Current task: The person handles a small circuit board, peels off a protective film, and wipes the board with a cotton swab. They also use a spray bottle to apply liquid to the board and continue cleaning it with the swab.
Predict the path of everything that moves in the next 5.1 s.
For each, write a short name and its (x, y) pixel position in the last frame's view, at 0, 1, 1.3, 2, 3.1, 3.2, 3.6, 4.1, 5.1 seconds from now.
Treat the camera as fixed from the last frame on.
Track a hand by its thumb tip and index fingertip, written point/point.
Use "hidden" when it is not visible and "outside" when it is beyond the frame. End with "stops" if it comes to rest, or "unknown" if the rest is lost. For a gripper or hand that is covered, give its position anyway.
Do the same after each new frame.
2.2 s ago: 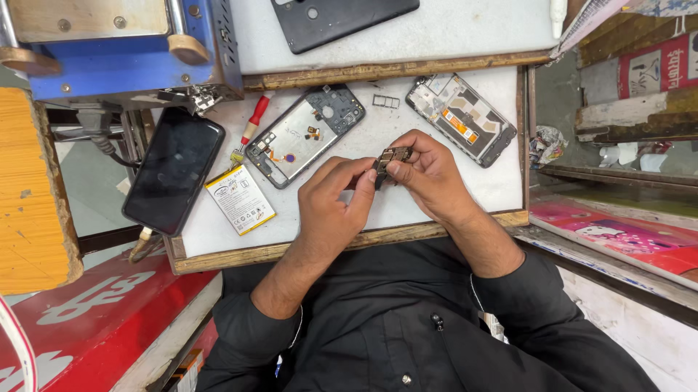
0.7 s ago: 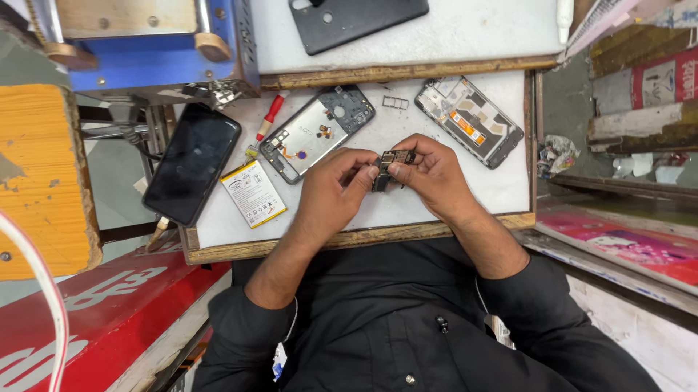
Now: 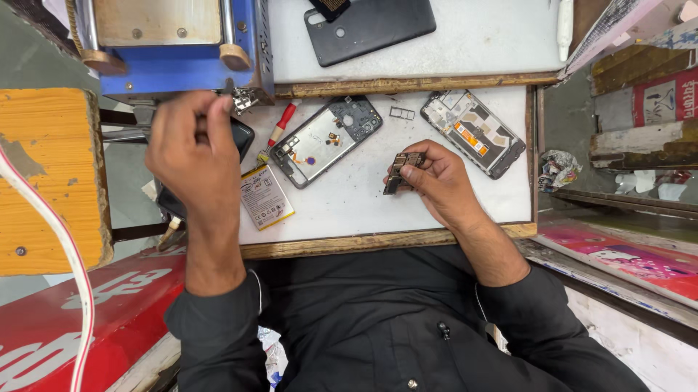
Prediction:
small circuit board: (401, 170) (400, 173) (400, 172) (399, 174) (399, 175) (398, 173) (398, 174) (400, 172) (421, 174)
left hand: (223, 98)/(210, 98) (280, 170)/(269, 168) (288, 159)/(273, 148) (220, 107)/(201, 88) (221, 110)/(207, 104) (220, 108)/(206, 103) (218, 110)/(206, 99) (228, 109)/(222, 115) (373, 177)/(376, 170)
right hand: (406, 168)/(402, 158) (403, 174)/(399, 163) (403, 172)/(399, 164) (403, 173)/(399, 164) (401, 174)/(398, 164) (402, 174)/(398, 167) (401, 175)/(397, 165) (402, 174)/(399, 165) (433, 162)/(419, 154)

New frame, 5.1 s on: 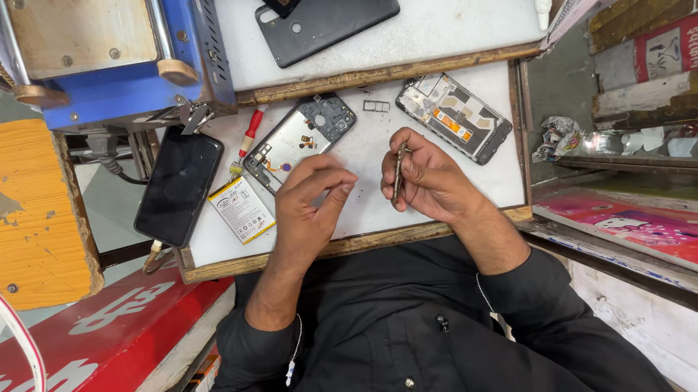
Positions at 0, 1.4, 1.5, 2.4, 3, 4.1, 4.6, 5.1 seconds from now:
small circuit board: (399, 172) (384, 165) (383, 166) (377, 168) (374, 175) (377, 168) (378, 167) (375, 173)
left hand: (348, 182)/(351, 174) (362, 173)/(359, 164) (362, 171)/(359, 164) (358, 172)/(357, 167) stops
right hand: (410, 159)/(395, 151) (385, 170)/(385, 159) (383, 171)/(385, 158) (379, 173)/(379, 160) (376, 178)/(374, 169) (381, 172)/(379, 161) (381, 173)/(379, 160) (378, 179)/(374, 168)

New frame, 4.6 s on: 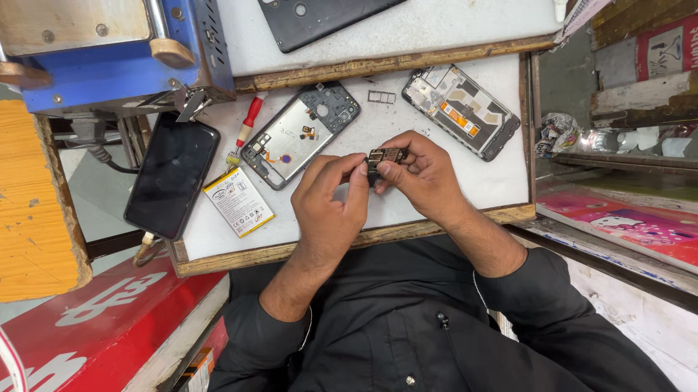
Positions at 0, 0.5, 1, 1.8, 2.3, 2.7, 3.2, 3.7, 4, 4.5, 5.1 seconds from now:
small thin metal blade: hidden hidden hidden hidden hidden hidden (192, 120) (185, 114) (257, 138) (355, 170) (362, 173)
left hand: (362, 167)/(360, 156) (361, 168)/(362, 161) (360, 172)/(361, 167) (306, 185)/(303, 172) (169, 112)/(159, 108) (143, 102)/(133, 115) (194, 139)/(186, 140) (187, 120)/(176, 119) (271, 173)/(268, 168) (351, 170)/(345, 167) (362, 176)/(353, 176)
right hand: (385, 167)/(383, 153) (381, 173)/(378, 162) (378, 177)/(373, 165) (394, 151)/(379, 144) (392, 156)/(381, 143) (391, 157)/(379, 145) (386, 160)/(375, 142) (384, 162)/(372, 144) (384, 160)/(372, 144) (380, 167)/(369, 147) (378, 171)/(370, 146)

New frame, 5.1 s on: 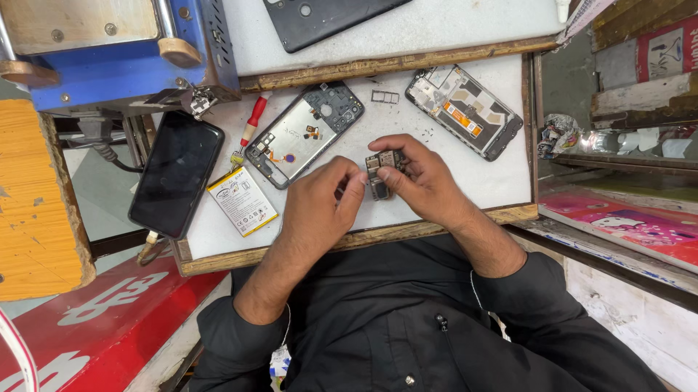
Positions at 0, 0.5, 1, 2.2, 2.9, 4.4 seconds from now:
small thin metal blade: (365, 174) (372, 183) (375, 182) (366, 178) (370, 188) (333, 192)
left hand: (366, 177)/(356, 177) (371, 185)/(371, 196) (372, 184)/(372, 197) (359, 183)/(355, 182) (366, 196)/(364, 188) (328, 195)/(325, 189)
right hand: (381, 173)/(373, 148) (383, 182)/(377, 164) (384, 182)/(380, 166) (390, 160)/(377, 145) (403, 161)/(396, 144) (400, 175)/(407, 161)

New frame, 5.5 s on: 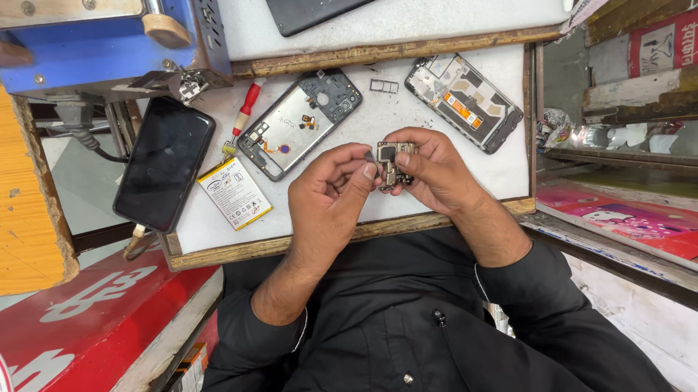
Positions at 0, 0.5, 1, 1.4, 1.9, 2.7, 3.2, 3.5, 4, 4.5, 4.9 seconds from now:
small thin metal blade: (370, 158) (363, 157) (364, 154) (368, 151) (367, 150) (375, 153) (377, 150) (380, 148) (376, 157) (363, 179) (369, 181)
left hand: (369, 170)/(368, 152) (364, 167)/(362, 153) (365, 162)/(362, 153) (372, 158)/(369, 151) (368, 157)/(366, 148) (375, 160)/(373, 157) (375, 158)/(375, 153) (376, 160)/(376, 153) (367, 163)/(372, 153) (357, 180)/(357, 171) (363, 181)/(361, 171)
right hand: (402, 156)/(385, 144) (394, 166)/(387, 148) (389, 162)/(379, 152) (392, 155)/(383, 150) (389, 153)/(380, 151) (394, 152)/(388, 152) (394, 151)/(387, 153) (396, 150)/(386, 157) (402, 152)/(388, 154) (407, 167)/(389, 170) (407, 164)/(388, 167)

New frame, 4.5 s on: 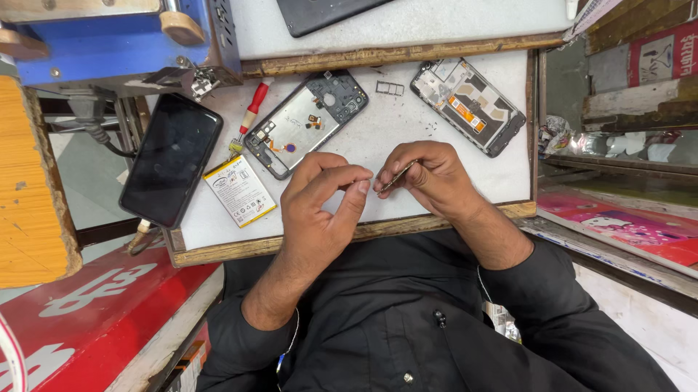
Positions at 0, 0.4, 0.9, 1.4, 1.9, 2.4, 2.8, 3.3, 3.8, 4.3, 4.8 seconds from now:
small circuit board: (397, 176) (398, 176) (396, 174) (393, 172) (391, 168) stops
small thin metal blade: (371, 180) (377, 181) (388, 171) (381, 166) (377, 161) (374, 156) (373, 163) (345, 163) (369, 163) stops
left hand: (365, 181)/(365, 171) (371, 182)/(369, 171) (381, 174)/(382, 162) (377, 170)/(376, 158) (373, 164)/(372, 152) (369, 156)/(370, 150) (366, 165)/(367, 161) (346, 179)/(345, 169) (364, 167)/(367, 151) stops
right hand: (413, 169)/(395, 172) (414, 166)/(394, 169) (402, 174)/(384, 172) (395, 172)/(381, 166) (390, 168)/(379, 159) (382, 166)/(370, 160) (378, 174)/(368, 168) (388, 166)/(376, 168) (384, 168)/(374, 163) stops

